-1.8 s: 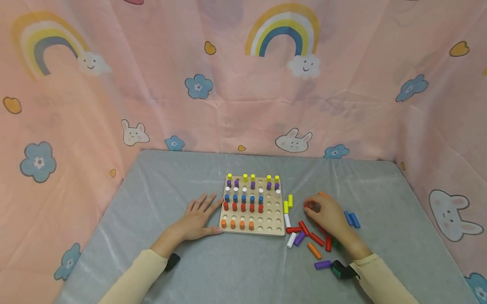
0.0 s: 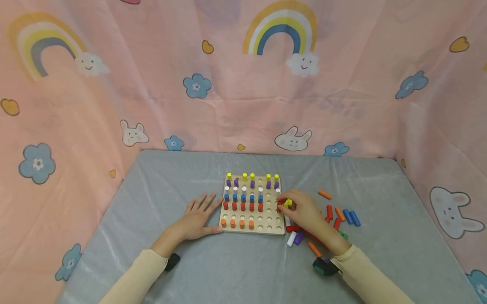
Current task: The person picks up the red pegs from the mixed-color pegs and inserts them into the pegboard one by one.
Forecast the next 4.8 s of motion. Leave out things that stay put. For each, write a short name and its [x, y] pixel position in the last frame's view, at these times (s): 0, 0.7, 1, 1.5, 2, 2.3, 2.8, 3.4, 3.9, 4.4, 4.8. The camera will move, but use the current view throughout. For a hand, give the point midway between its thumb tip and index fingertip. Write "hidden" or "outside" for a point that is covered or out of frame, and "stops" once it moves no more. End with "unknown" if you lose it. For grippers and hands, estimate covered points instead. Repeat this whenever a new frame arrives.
red peg: [281, 203] [271, 204] [270, 204] stops
right hand: [284, 203] [274, 204] [273, 204] [273, 206] [274, 207] [274, 207] [278, 207] [290, 207] [300, 207] [311, 206] [317, 206]

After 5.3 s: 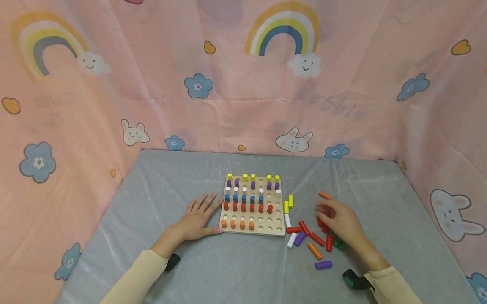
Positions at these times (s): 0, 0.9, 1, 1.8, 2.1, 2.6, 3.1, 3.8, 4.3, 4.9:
red peg: hidden [319, 214] [318, 214] [315, 211] [314, 209] [309, 205] [301, 203] [288, 203] [282, 206] [280, 207]
right hand: [322, 209] [320, 214] [319, 214] [316, 213] [315, 211] [311, 207] [304, 205] [290, 205] [285, 206] [284, 206]

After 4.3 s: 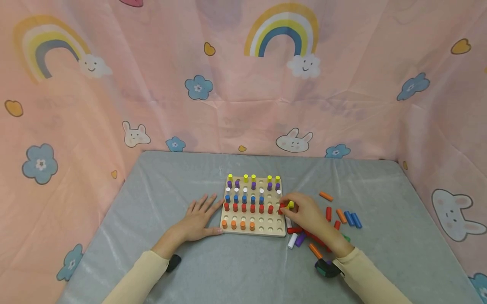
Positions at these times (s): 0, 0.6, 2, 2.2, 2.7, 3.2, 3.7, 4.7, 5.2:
right hand: [286, 206] [284, 207] [289, 207] [293, 207] [307, 206] [322, 205] [331, 206] [328, 207] [326, 206]

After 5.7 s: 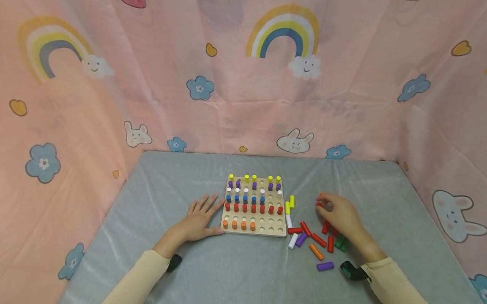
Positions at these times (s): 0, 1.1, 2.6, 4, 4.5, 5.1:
red peg: [320, 203] [308, 206] [302, 201] [285, 197] [268, 197] [252, 201]
right hand: [323, 204] [310, 207] [303, 204] [288, 199] [271, 200] [255, 202]

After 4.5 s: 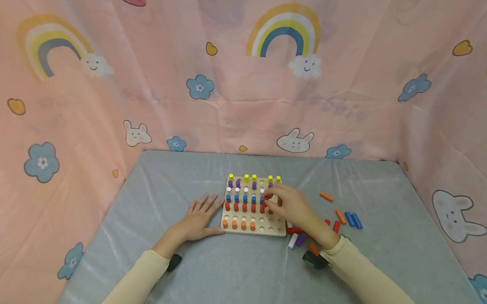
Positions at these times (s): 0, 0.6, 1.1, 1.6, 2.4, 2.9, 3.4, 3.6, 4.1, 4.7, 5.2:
red peg: [268, 197] [251, 201] [243, 201] [235, 204] [231, 208] [229, 210] [228, 210] [229, 211] [229, 211] [227, 212] [226, 215]
right hand: [271, 199] [255, 202] [246, 202] [239, 205] [234, 210] [233, 211] [232, 211] [232, 212] [232, 212] [233, 212] [242, 213]

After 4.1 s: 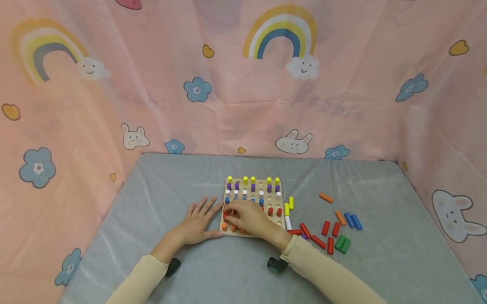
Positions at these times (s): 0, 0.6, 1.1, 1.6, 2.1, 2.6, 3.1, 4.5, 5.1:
red peg: [295, 232] [295, 232] [295, 232] [295, 232] [295, 232] [295, 232] [294, 231] [292, 226] [286, 221]
right hand: [231, 215] [232, 214] [241, 216] [261, 216] [282, 220] [294, 227] [295, 231] [292, 227] [287, 222]

